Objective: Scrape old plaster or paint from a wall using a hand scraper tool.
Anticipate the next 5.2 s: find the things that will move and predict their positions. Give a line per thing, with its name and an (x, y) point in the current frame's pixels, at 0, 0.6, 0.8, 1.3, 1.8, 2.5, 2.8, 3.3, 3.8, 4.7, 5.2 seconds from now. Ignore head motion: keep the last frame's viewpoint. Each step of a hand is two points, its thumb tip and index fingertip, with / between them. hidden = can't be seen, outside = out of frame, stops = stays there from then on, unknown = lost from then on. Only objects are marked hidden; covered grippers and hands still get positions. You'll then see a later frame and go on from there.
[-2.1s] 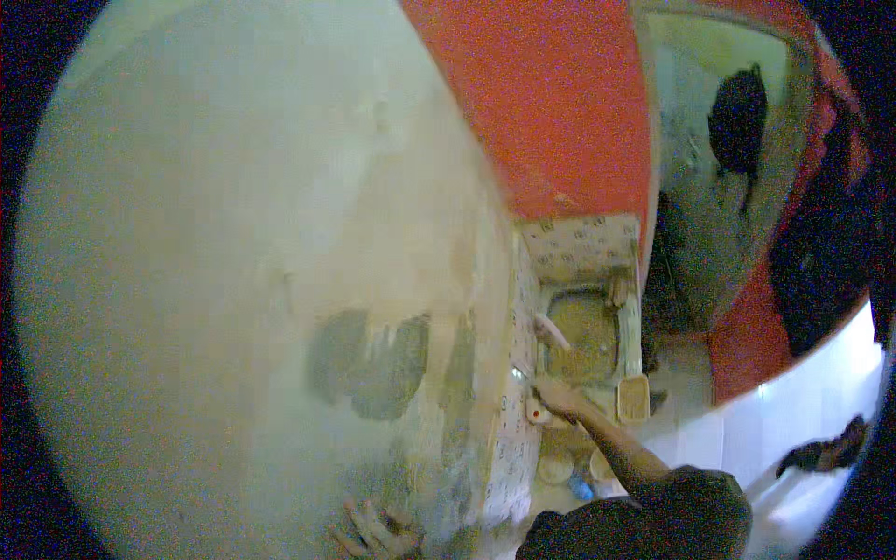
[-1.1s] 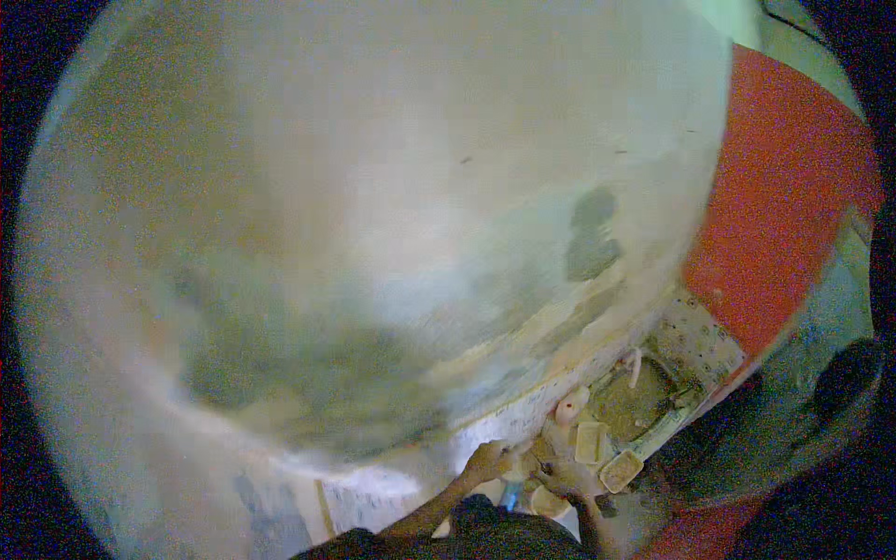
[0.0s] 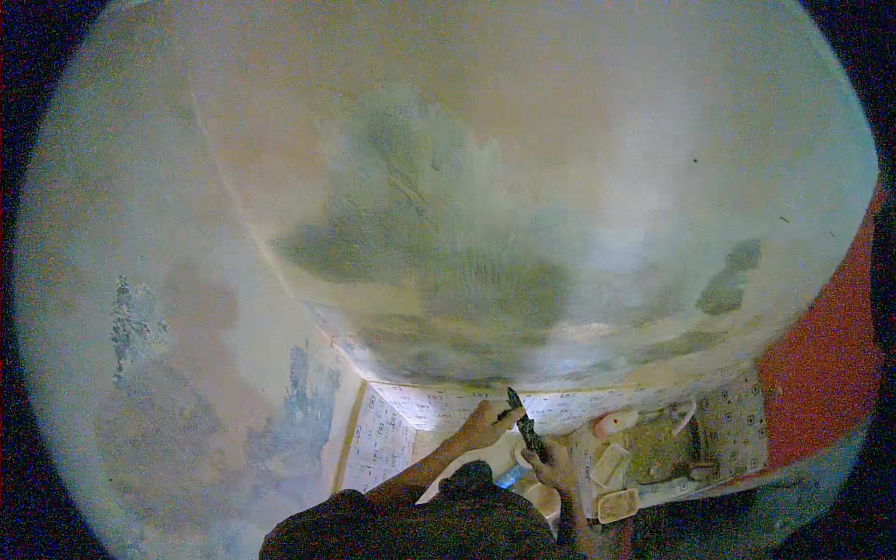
black scraper knife: (526, 426) (519, 392) (525, 388) (531, 400) (497, 360) (384, 261) (384, 268) (380, 261) (370, 260) (388, 268) (390, 268)
left hand: (521, 410)/(512, 418) (412, 325)/(390, 295) (376, 251)/(330, 215) (393, 267)/(354, 230) (367, 263)/(333, 227) (373, 282)/(336, 237) (372, 289)/(335, 241) (359, 291)/(332, 240) (356, 284)/(332, 239) (339, 302)/(346, 303) (338, 303)/(347, 306)
right hand: (523, 454)/(532, 455) (514, 417)/(527, 422) (517, 411)/(525, 414) (528, 425)/(527, 428) (505, 383)/(505, 392) (390, 294)/(403, 295) (386, 299)/(400, 303) (384, 297)/(395, 299) (372, 291)/(385, 295) (387, 300)/(398, 303) (389, 301)/(402, 302)

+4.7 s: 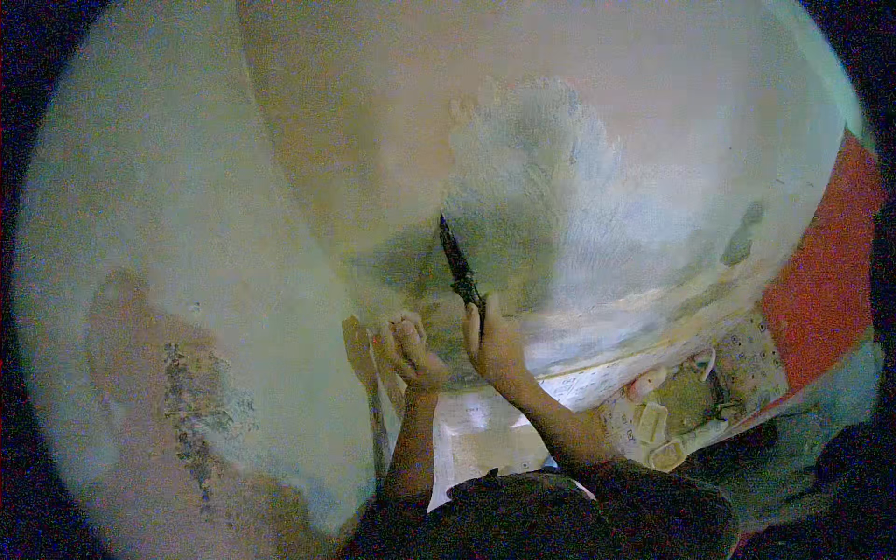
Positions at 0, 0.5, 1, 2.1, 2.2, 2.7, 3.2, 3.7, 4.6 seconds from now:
black scraper knife: (462, 274) (472, 274) (462, 270) (444, 271) (453, 275) (458, 282) (451, 274) (419, 264) (463, 256)
right hand: (469, 309)/(478, 310) (481, 309)/(489, 307) (471, 293)/(478, 308) (444, 299)/(451, 316) (455, 300)/(461, 317) (459, 306)/(462, 315) (451, 300)/(454, 307) (425, 291)/(439, 304) (470, 283)/(480, 291)

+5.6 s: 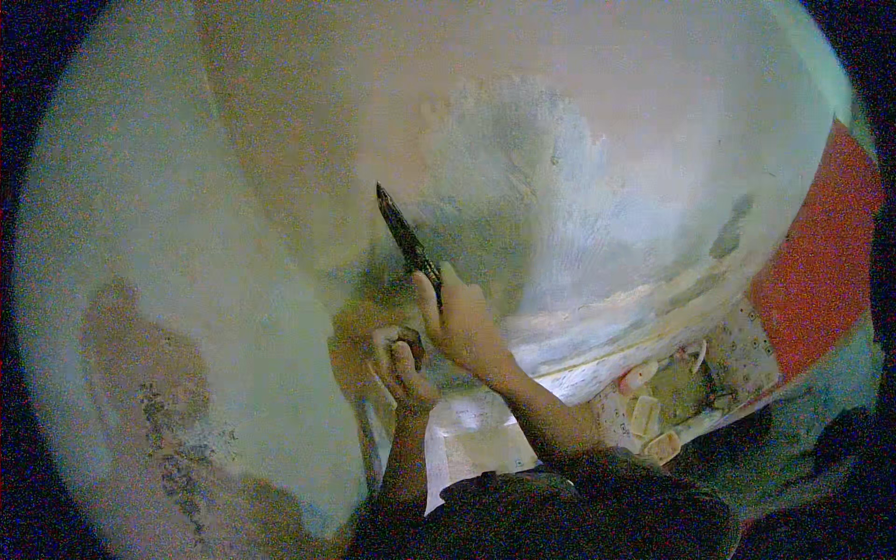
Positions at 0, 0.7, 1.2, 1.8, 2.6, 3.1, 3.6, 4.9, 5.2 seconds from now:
black scraper knife: (413, 249) (461, 276) (462, 278) (424, 261) (466, 263) (449, 241) (443, 240) (465, 266) (453, 268)
left hand: (401, 340)/(412, 341) (397, 346)/(410, 350) (411, 348)/(421, 351) (409, 347)/(421, 350) (400, 346)/(412, 346) (405, 341)/(417, 345) (410, 347)/(422, 348) (418, 346)/(428, 346) (420, 342)/(430, 342)
right hand: (423, 282)/(437, 288) (464, 298)/(476, 305) (463, 302)/(475, 307) (430, 292)/(444, 299) (467, 288)/(478, 297) (458, 271)/(473, 278) (448, 268)/(467, 279) (474, 288)/(485, 294) (455, 294)/(471, 292)

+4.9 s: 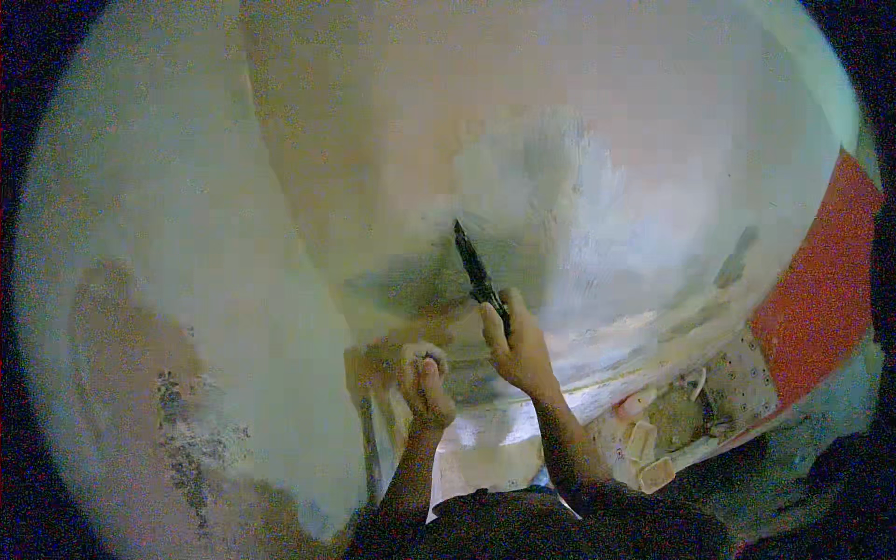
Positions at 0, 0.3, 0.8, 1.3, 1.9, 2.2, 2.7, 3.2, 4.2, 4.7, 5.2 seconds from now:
black scraper knife: (480, 281) (467, 283) (450, 272) (442, 264) (443, 268) (445, 261) (448, 279) (438, 281) stops
right hand: (487, 304)/(497, 311) (467, 309)/(483, 308) (448, 302)/(466, 305) (440, 295)/(460, 295) (446, 297)/(466, 299) (443, 292)/(464, 296) (450, 306)/(467, 306) (444, 308)/(462, 309) (438, 314)/(457, 317) (437, 314)/(458, 314) (442, 313)/(463, 312)

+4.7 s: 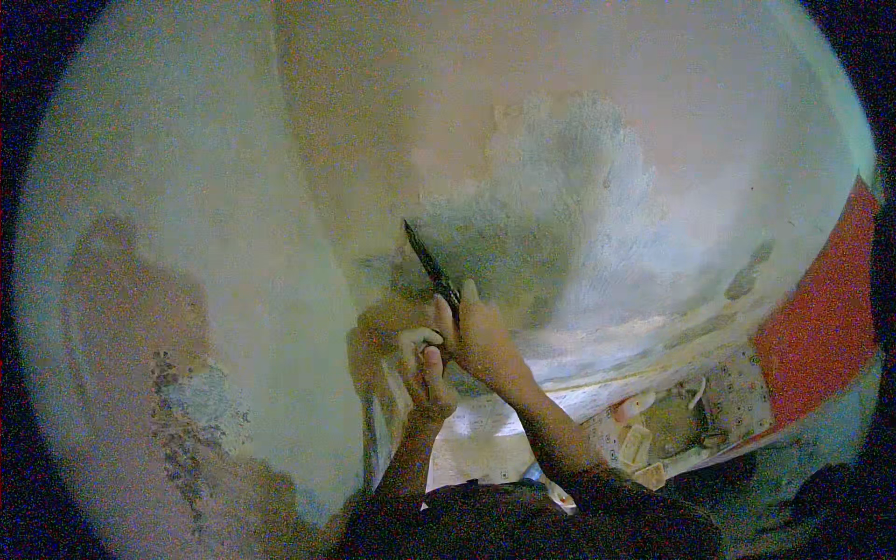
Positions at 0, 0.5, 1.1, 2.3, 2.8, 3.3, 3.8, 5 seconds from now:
black scraper knife: (438, 277) (440, 275) (456, 272) (425, 281) (414, 283) (411, 278) (418, 266) (468, 260)
left hand: (429, 346)/(435, 342) (433, 343)/(439, 337) (419, 340)/(427, 338) (419, 349)/(430, 349) (403, 349)/(416, 348) (408, 357)/(420, 356) (405, 357)/(420, 359) (423, 353)/(435, 351)
right hand: (442, 305)/(463, 306) (448, 304)/(468, 304) (461, 303)/(484, 298) (431, 309)/(453, 305) (415, 310)/(434, 303) (413, 306)/(435, 305) (417, 292)/(443, 294) (460, 280)/(483, 285)

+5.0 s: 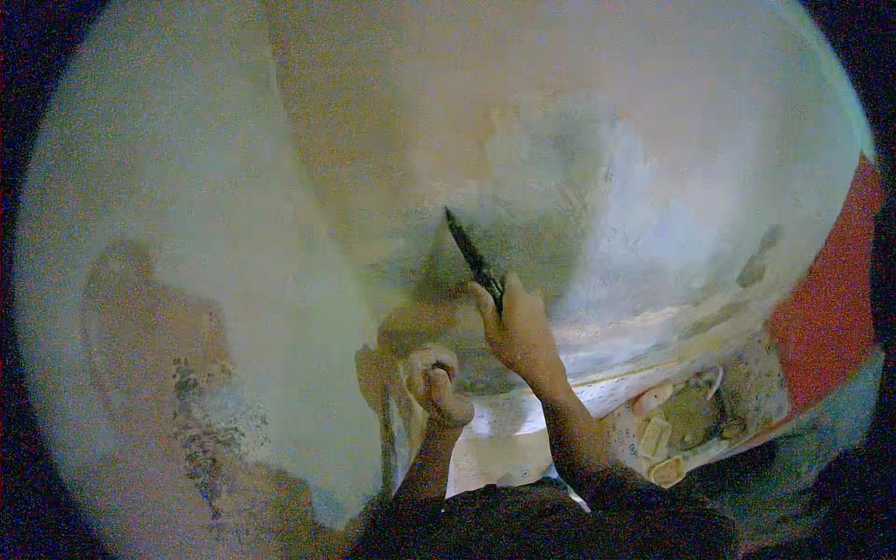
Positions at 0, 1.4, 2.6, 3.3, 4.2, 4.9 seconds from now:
black scraper knife: (479, 266) (467, 277) (547, 287) (644, 334) (475, 279) (456, 280)
left hand: (436, 363)/(448, 360) (440, 373)/(451, 369) (448, 363)/(454, 361) (472, 271)/(411, 245) (461, 439)/(443, 432) (406, 467)/(392, 471)
right hand: (471, 287)/(495, 291) (466, 297)/(493, 302) (548, 308)/(557, 303) (640, 352)/(635, 355) (485, 301)/(497, 296) (467, 302)/(478, 296)

